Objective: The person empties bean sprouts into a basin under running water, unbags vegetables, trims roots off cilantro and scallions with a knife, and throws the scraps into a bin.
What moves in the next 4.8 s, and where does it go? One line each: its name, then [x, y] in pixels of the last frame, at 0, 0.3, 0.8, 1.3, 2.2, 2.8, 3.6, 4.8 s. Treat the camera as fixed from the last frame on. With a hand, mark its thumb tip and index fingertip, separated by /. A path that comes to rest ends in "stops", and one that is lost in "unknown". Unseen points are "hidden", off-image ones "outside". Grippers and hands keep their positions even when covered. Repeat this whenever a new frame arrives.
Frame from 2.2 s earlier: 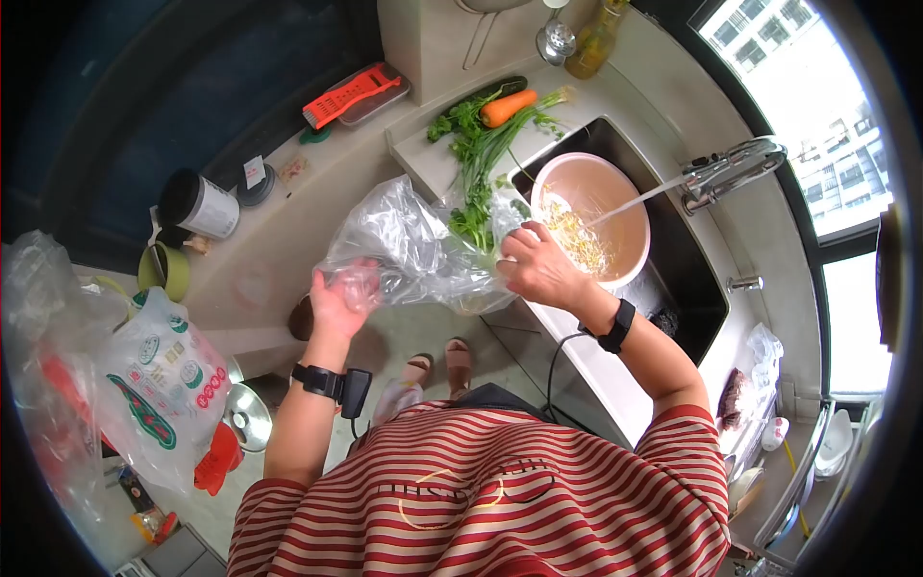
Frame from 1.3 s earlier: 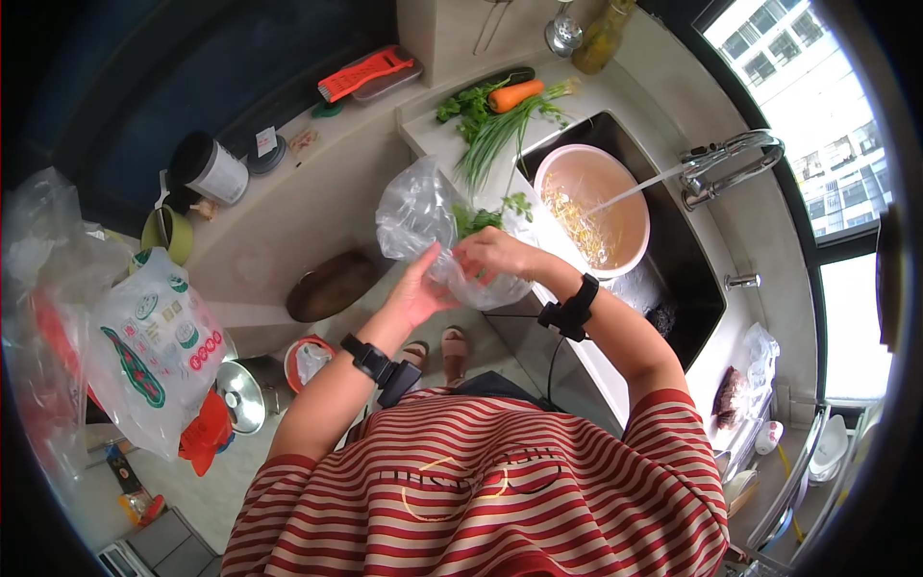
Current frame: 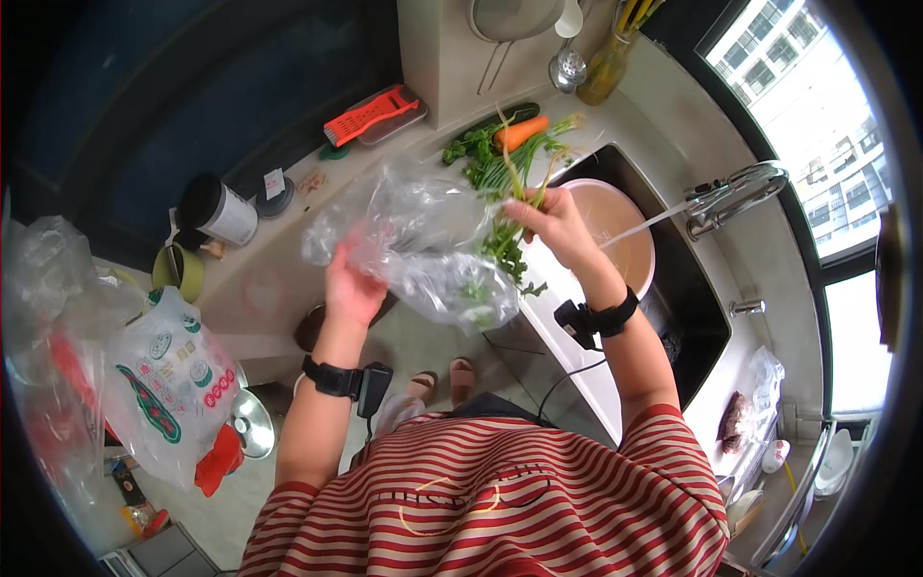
clear plastic bag: [411, 238] [377, 213] [356, 214] [334, 267] [346, 290] [304, 308] [356, 287] [365, 384]
bunch of cilantro: [508, 231] [499, 188] [456, 154] [491, 127] [496, 148] stops
left hand: [339, 236]/[359, 217] [299, 259]/[316, 236] [335, 256]/[357, 236] [287, 304]/[303, 289] [259, 327]/[272, 301] [242, 345]/[255, 318] [294, 366]/[292, 363] [341, 453]/[340, 452]
right hand: [508, 203]/[503, 204] [512, 149]/[504, 149] [474, 124]/[469, 130] [538, 96]/[536, 102] [456, 286]/[454, 288] [401, 274]/[394, 243] [446, 291]/[445, 274] [450, 375]/[450, 369]

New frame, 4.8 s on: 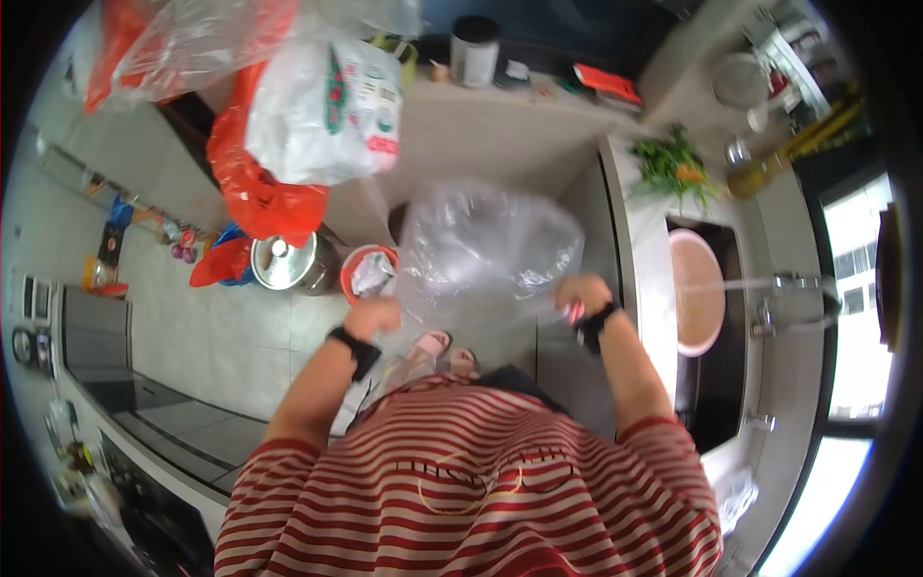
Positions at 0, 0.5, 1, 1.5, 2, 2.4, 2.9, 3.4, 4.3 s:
clear plastic bag: [483, 252] [362, 288] [227, 349] [116, 336] [105, 301] [84, 228] [43, 147] hidden [85, 59]
left hand: [402, 302]/[398, 303] [299, 347]/[292, 351] [214, 367]/[212, 363] [104, 377]/[109, 342] [134, 298]/[137, 294] [82, 209]/[80, 203] unknown
right hand: [558, 290]/[558, 287] [447, 272]/[445, 269] [180, 336]/[179, 330] [147, 398]/[137, 403] [108, 240]/[105, 240] [78, 197]/[77, 194] unknown

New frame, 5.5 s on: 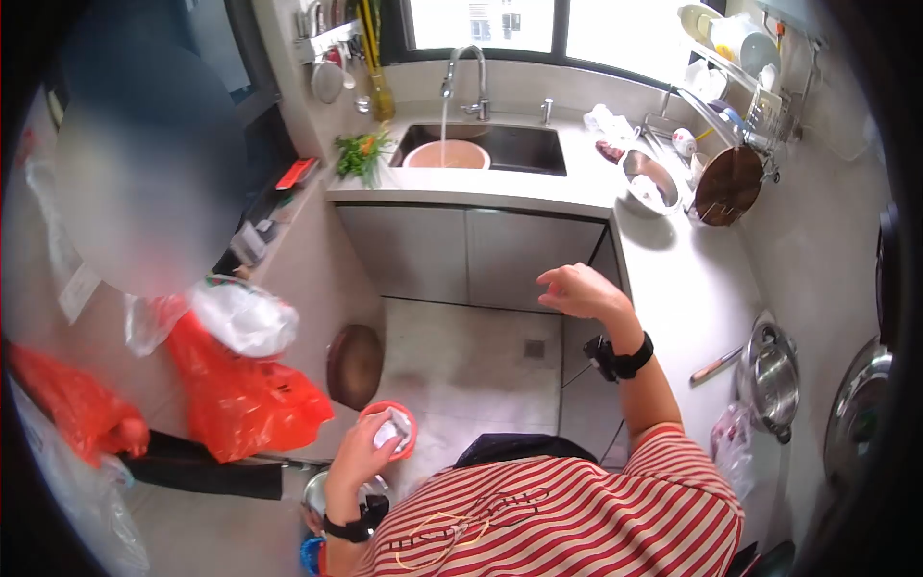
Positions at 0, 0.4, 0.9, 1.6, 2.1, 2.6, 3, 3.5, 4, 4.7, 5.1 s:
bunch of cilantro: [361, 153] [361, 153] [361, 153] [361, 153] [361, 153] [361, 153] [361, 153] [361, 153] [352, 147] [456, 127] [493, 148]
left hand: [397, 439]/[386, 414] [485, 302]/[482, 284] [484, 194]/[484, 185] [447, 179]/[442, 173] [383, 165]/[376, 158] [424, 165]/[422, 163] [426, 166]/[425, 164] [413, 136]/[413, 136] [371, 134]/[368, 133] [458, 117]/[457, 116] [504, 132]/[507, 137]
right hand: [545, 297]/[546, 280] [595, 268]/[593, 261] [567, 176]/[568, 173] [495, 120]/[493, 120] [471, 111]/[464, 105] [464, 106]/[457, 96] [477, 109]/[463, 103] [471, 112]/[465, 104] [481, 110]/[471, 101] [471, 113]/[471, 118] [505, 125]/[504, 129]

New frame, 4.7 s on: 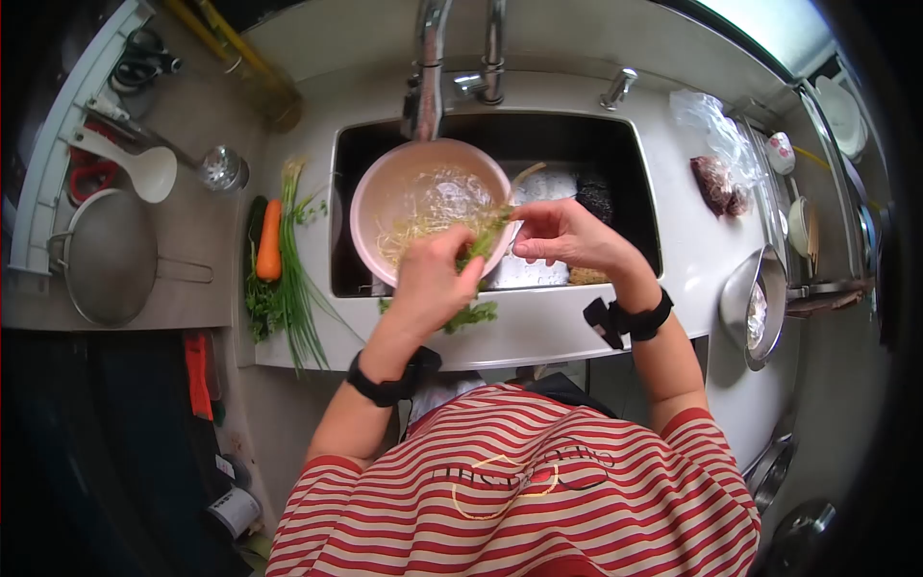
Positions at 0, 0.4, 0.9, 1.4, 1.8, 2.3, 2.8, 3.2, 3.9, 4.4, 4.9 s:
bunch of cilantro: [473, 274] [564, 311] [586, 311] [600, 298] [609, 320] [592, 326] [622, 339] [621, 340] [634, 331] [586, 335] [633, 324]
left hand: [479, 256]/[473, 247] [592, 266]/[593, 268] [623, 262]/[618, 260] [613, 237]/[611, 238] [638, 274]/[632, 279] [646, 290]/[638, 298] [674, 307]/[669, 313] [672, 319]/[660, 320] [683, 318]/[674, 323] [658, 310]/[650, 309] [663, 277]/[661, 283]
right hand: [518, 245]/[508, 225] [599, 257]/[593, 253] [649, 260]/[654, 244] [661, 271]/[668, 253] [654, 281]/[657, 278] [651, 304]/[653, 301] [684, 303]/[673, 315] [672, 326]/[673, 329] [702, 330]/[698, 320] [658, 316]/[662, 312] [681, 274]/[682, 291]

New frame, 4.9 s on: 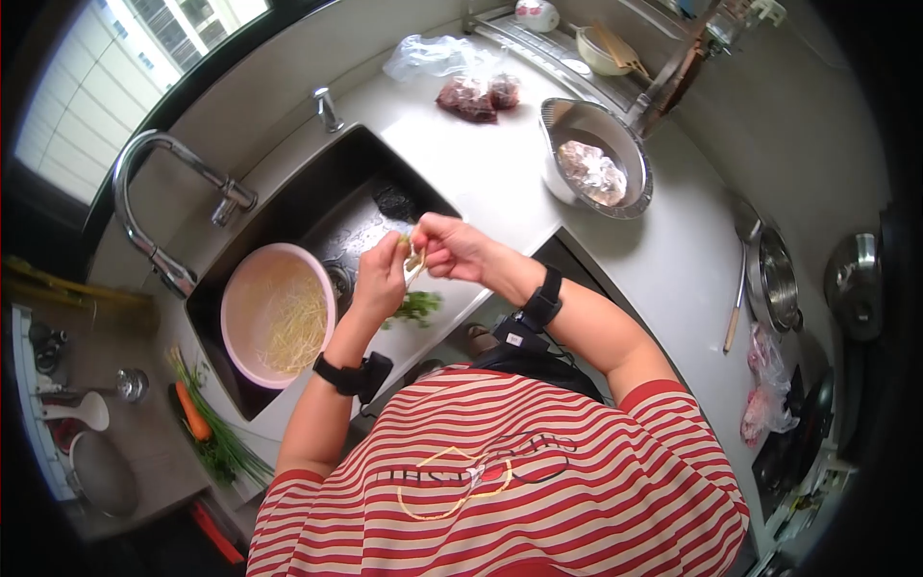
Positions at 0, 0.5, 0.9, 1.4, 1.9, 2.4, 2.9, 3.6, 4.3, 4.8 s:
bunch of cilantro: [412, 299] [398, 316] [393, 298] [283, 389] [272, 431] [267, 443] [269, 450] [236, 465] [256, 439] [252, 429]
bunch of scallions: [213, 421] [213, 421] [213, 421] [213, 421] [213, 421] [213, 421] [213, 421] [194, 449] [216, 438] [216, 438]
left hand: [400, 241]/[403, 247] [368, 254]/[377, 241] [356, 240]/[365, 224] [222, 371]/[225, 357] [227, 426]/[227, 420] [230, 423]/[234, 418] [228, 428]/[231, 423] [197, 456]/[198, 450] [214, 393]/[224, 392] [208, 400]/[210, 395]
right hand: [417, 224]/[426, 237] [495, 197]/[497, 198] [507, 192]/[504, 192] [350, 220]/[360, 214] [218, 368]/[215, 364] [189, 369]/[193, 369] [194, 366]/[196, 363] [159, 376]/[162, 376] [217, 393]/[214, 389] [202, 409]/[212, 401]

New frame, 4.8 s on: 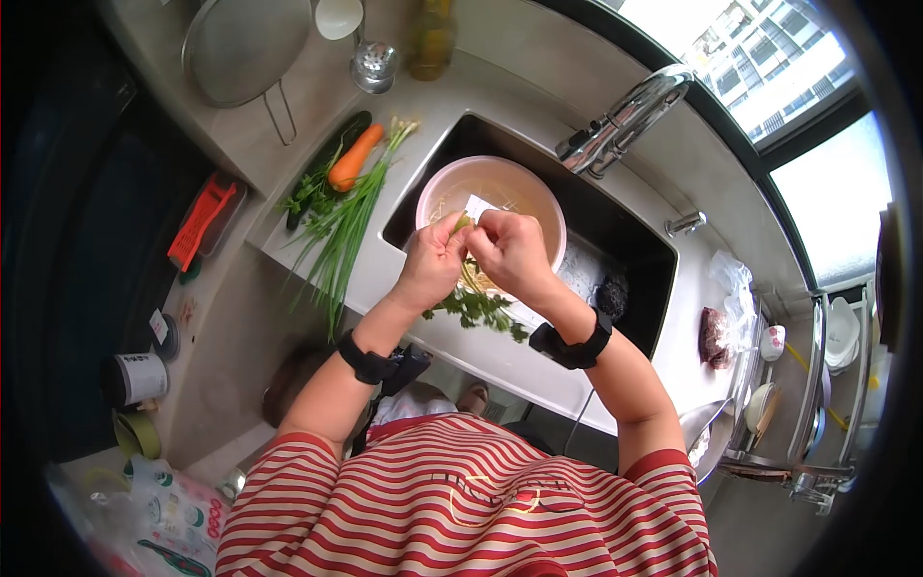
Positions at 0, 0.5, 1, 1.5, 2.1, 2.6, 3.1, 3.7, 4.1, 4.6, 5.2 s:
bunch of cilantro: [470, 303] [403, 283] [373, 284] [369, 257] [357, 245] [312, 269] [303, 232] [317, 244] [288, 263] [302, 268] [335, 234]
loose cilantro sprigs: [313, 199] [313, 199] [313, 199] [313, 199] [313, 199] [311, 199] [280, 184] [278, 166] [278, 166] [276, 176] [240, 167]
bunch of scallions: [353, 213] [353, 213] [319, 197] [304, 172] stops
left hand: [471, 226]/[477, 227] [381, 221]/[393, 234] [366, 222]/[369, 228] [389, 214]/[391, 205] [339, 194]/[346, 200] [290, 216]/[299, 220] [337, 215]/[342, 196] [296, 197]/[304, 197] [273, 214]/[281, 218] [288, 220]/[296, 223] [335, 217]/[337, 212]
right hand: [470, 227]/[482, 238] [418, 156]/[419, 154] [379, 160]/[384, 157] [401, 207]/[406, 199] [373, 142]/[379, 159] [344, 142]/[338, 138] [355, 209]/[357, 200] [382, 140]/[390, 145] [381, 151]/[384, 147] [380, 161]/[381, 153] [380, 221]/[381, 213]

